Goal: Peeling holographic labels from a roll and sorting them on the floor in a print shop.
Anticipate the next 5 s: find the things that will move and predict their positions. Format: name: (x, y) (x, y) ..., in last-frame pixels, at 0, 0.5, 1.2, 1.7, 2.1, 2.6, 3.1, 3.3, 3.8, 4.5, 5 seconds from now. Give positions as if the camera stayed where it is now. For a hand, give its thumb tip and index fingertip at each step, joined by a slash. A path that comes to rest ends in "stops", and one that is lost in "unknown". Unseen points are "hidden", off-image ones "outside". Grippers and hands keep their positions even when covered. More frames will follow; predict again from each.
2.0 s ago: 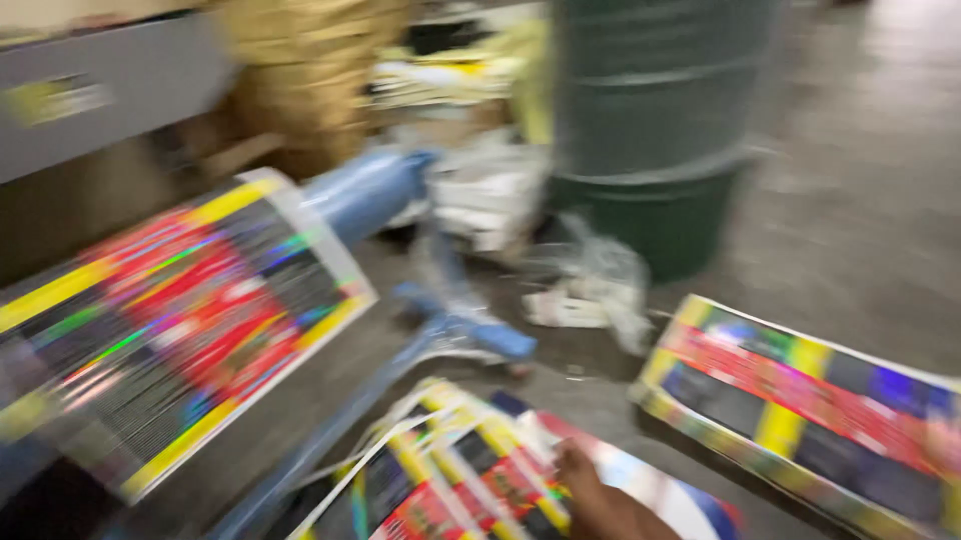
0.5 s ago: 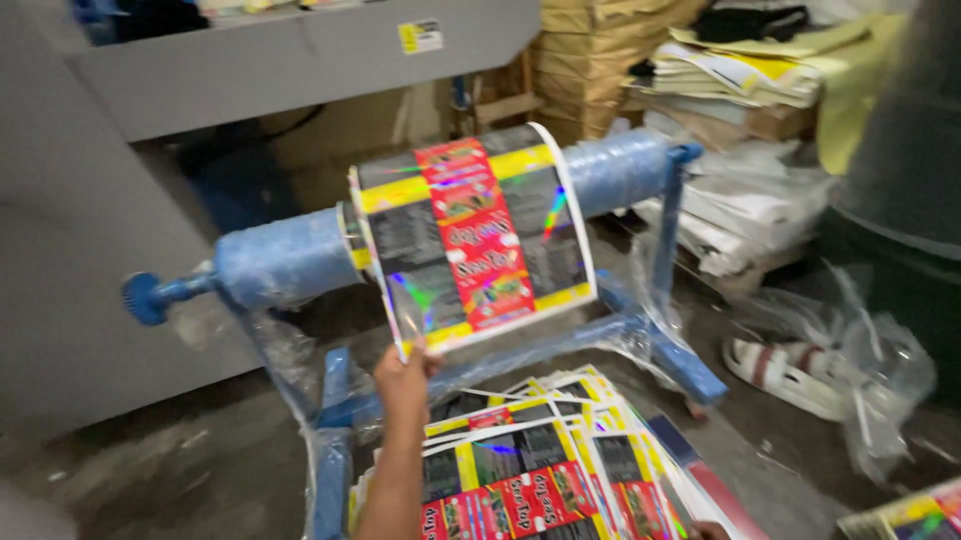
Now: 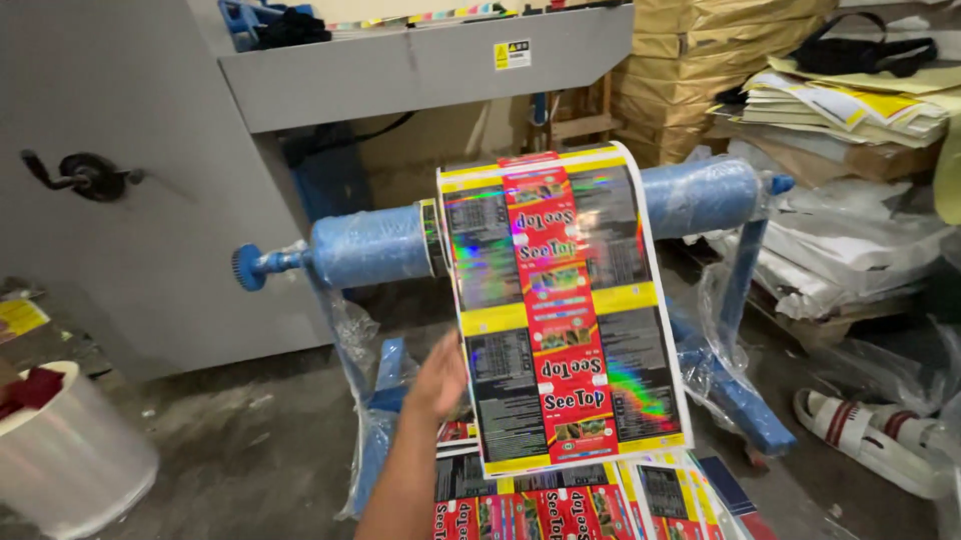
roll of holographic labels on blue spindle: (535, 210) (559, 198) (547, 213) (552, 223) (551, 226) (551, 226) (554, 209) (550, 211) (540, 205) (538, 223) (529, 225)
thin metal cutting blade: hidden hidden hidden hidden hidden hidden hidden (557, 457) (675, 382) (719, 484) (515, 313)
holographic SeeTop label sheet: (560, 312) (562, 337) (587, 446) (576, 464) outside outside (568, 472) (553, 471) (562, 508) stops
holographic SeeTop label sheet: hidden hidden hidden hidden hidden hidden (562, 284) (559, 281) (563, 336) (582, 432) (565, 402)
left hand: (458, 341)/(481, 328) (496, 341)/(501, 342) (498, 424)/(504, 427) (483, 453)/(480, 461) outside (402, 446)/(406, 434) (487, 352)/(475, 340) (499, 360)/(500, 361) (499, 440)/(500, 435) (490, 369)/(495, 364) (498, 397)/(503, 400)

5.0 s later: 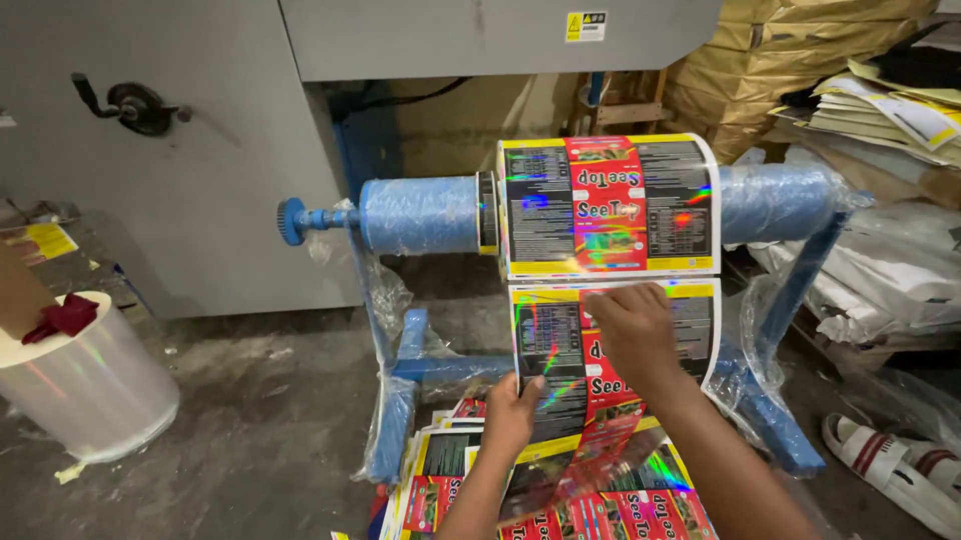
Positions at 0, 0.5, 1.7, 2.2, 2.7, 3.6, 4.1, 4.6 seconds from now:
roll of holographic labels on blue spindle: (605, 202) (605, 202) (605, 202) (611, 194) (602, 190) (597, 177) (602, 191) (596, 211)
thin metal cutting blade: (581, 294) hidden hidden (712, 256) (732, 264) (758, 447) (594, 290) (522, 300)
holographic SeeTop label sheet: (613, 393) (608, 387) (605, 399) (599, 426) (587, 480) stops
holographic SeeTop label sheet: hidden hidden hidden hidden hidden (609, 328) (610, 407) (600, 408)
left hand: (541, 379)/(544, 383) (540, 387)/(543, 388) (531, 411)/(530, 419) unknown
right hand: (602, 313)/(591, 306) (558, 299)/(541, 293) (766, 294)/(757, 289) (717, 270)/(714, 268) (728, 290)/(719, 288) (764, 469)/(759, 463) (614, 314)/(614, 305) (550, 310)/(540, 304)

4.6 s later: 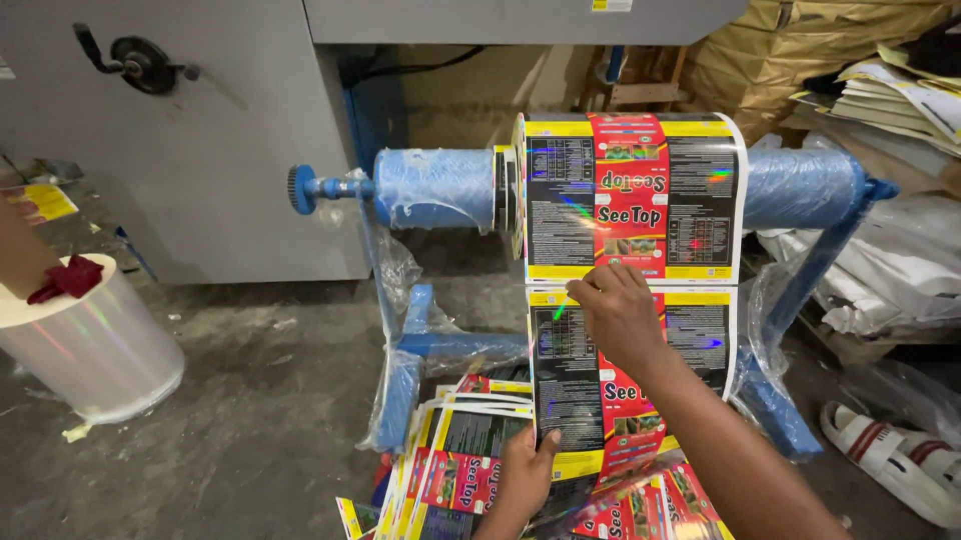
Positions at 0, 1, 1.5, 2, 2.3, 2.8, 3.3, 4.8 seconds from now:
roll of holographic labels on blue spindle: (628, 192) (628, 192) (627, 176) (636, 175) (632, 171) (627, 152) (637, 170) (631, 187)
thin metal cutting blade: (553, 283) (755, 297) (730, 244) (755, 269) (757, 331) (743, 460) (707, 380) (642, 296)
holographic SeeTop label sheet: (631, 397) (680, 392) (646, 473) (626, 524) stops
holographic SeeTop label sheet: hidden hidden hidden hidden hidden (641, 320) (647, 387) (627, 415)
left hand: (559, 431)/(564, 428) (560, 458)/(565, 449) unknown
right hand: (582, 296)/(572, 289) (783, 315)/(773, 303) (735, 263)/(733, 258) (754, 293)/(750, 297) (750, 357)/(744, 359) (744, 482)/(742, 468) (740, 404)/(744, 388) (667, 317)/(651, 303)

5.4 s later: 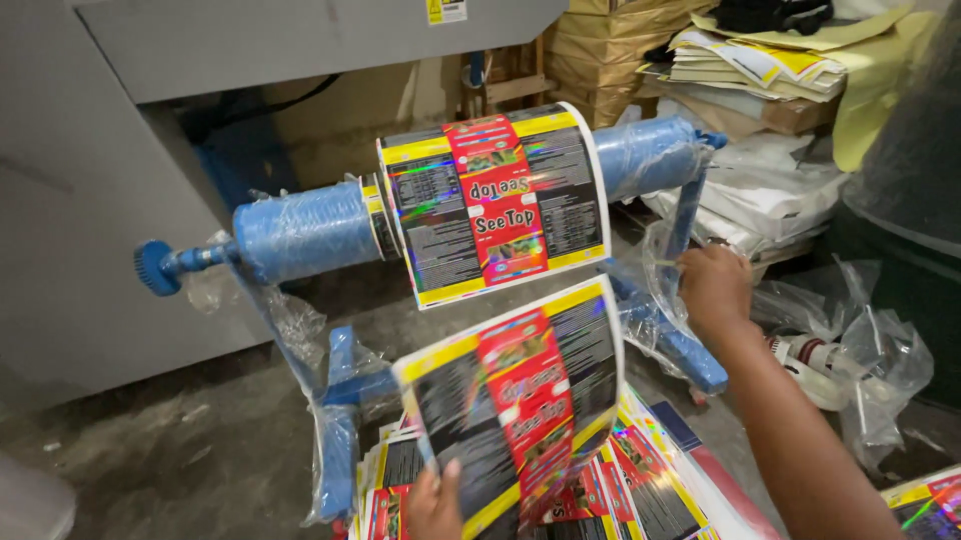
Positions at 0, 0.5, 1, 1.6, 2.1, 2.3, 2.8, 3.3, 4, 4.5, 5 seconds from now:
roll of holographic labels on blue spindle: (491, 195) (497, 183) (492, 185) (488, 169) (482, 181) (491, 189) (489, 204) (489, 204) (489, 204) (489, 204) (487, 182)
thin metal cutting blade: (664, 262) (606, 218) (621, 242) (665, 392) (673, 394) (592, 350) (454, 312) (465, 324) (601, 279) (615, 228) (603, 233)
holographic SeeTop label sheet: (526, 413) (510, 446) (497, 475) (451, 539) (451, 539) (451, 539) hidden hidden hidden hidden hidden
holographic SeeTop label sheet: hidden hidden hidden (525, 288) (537, 388) (548, 418) (537, 459) (526, 458) (542, 437) (502, 477) (484, 496)
right hand: (687, 270)/(677, 269) (611, 238)/(608, 240) (627, 269)/(622, 270) (671, 405)/(661, 402) (694, 415)/(691, 406) (618, 365)/(616, 350) (465, 327)/(454, 324) (492, 329)/(477, 324) (627, 290)/(615, 283) (627, 246)/(625, 245) (615, 253)/(608, 252)

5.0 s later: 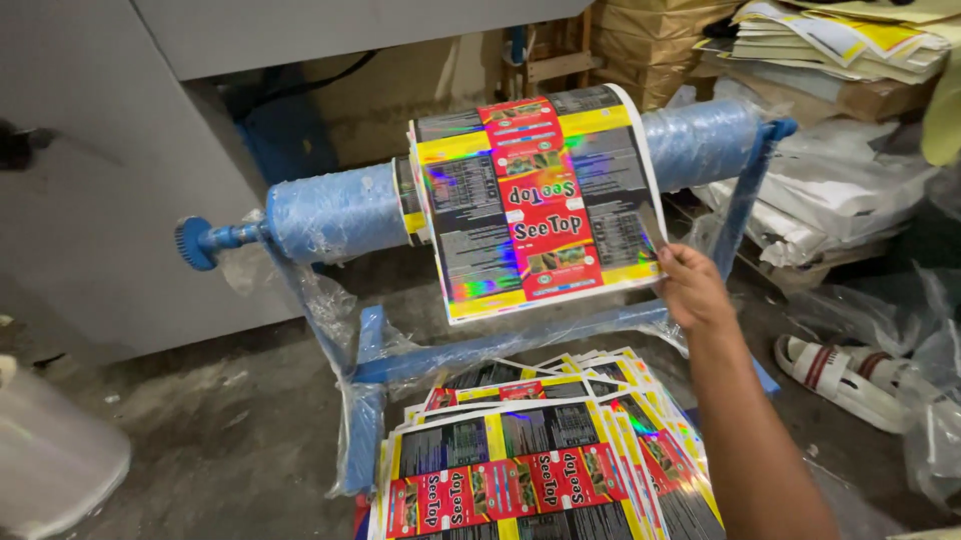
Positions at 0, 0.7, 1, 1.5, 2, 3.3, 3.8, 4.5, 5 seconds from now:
roll of holographic labels on blue spindle: (529, 172) (519, 156) (521, 156) (522, 175) (533, 187) (525, 178) (520, 174) (512, 161) (515, 179)
thin metal cutting blade: (652, 229) (686, 391) (709, 431) (671, 297) (702, 286) (644, 271) (654, 278) (675, 400) (693, 288)
holographic SeeTop label sheet: hidden (549, 299) (555, 379) (542, 450) (604, 452) hidden outside stops
holographic SeeTop label sheet: hidden hidden hidden hidden hidden hidden (541, 263) (559, 370) (547, 394)
left hand: (476, 502)/(489, 502) (441, 259)/(454, 258) (465, 290)/(470, 284) (476, 377)/(480, 366) (496, 417)/(502, 405) unknown
right hand: (664, 252)/(656, 251) (697, 414)/(695, 408) (726, 447)/(719, 443) (684, 327)/(683, 317) (701, 310)/(697, 310) (653, 273)/(656, 274) (670, 297)/(664, 296) (691, 408)/(684, 407) (690, 314)/(691, 313)

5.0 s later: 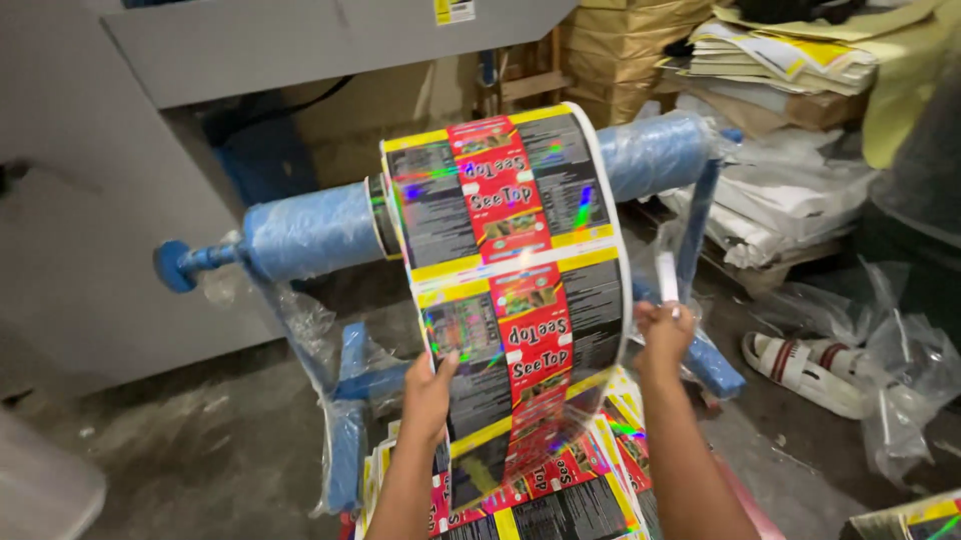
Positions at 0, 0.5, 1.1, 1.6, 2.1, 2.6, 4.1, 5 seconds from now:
roll of holographic labels on blue spindle: (494, 183) (498, 187) (501, 187) (501, 187) (502, 174) (495, 160) (471, 201) (471, 201)
thin metal cutting blade: (667, 279) (634, 304) (767, 415) (614, 251) (628, 263) (645, 350) (420, 332) (630, 279)
holographic SeeTop label sheet: (533, 375) (536, 395) (635, 531) (578, 511) (520, 491) stops
holographic SeeTop label sheet: hidden hidden hidden hidden (522, 243) (534, 297) (520, 394) (526, 400)
left hand: (458, 355)/(460, 345) (465, 379)/(462, 377) outside unknown
right hand: (666, 304)/(666, 302) (641, 315)/(640, 318) (768, 438)/(765, 441) (631, 265)/(635, 265) (641, 272)/(633, 272) (658, 357)/(652, 359) (440, 331)/(431, 331) (657, 280)/(646, 281)

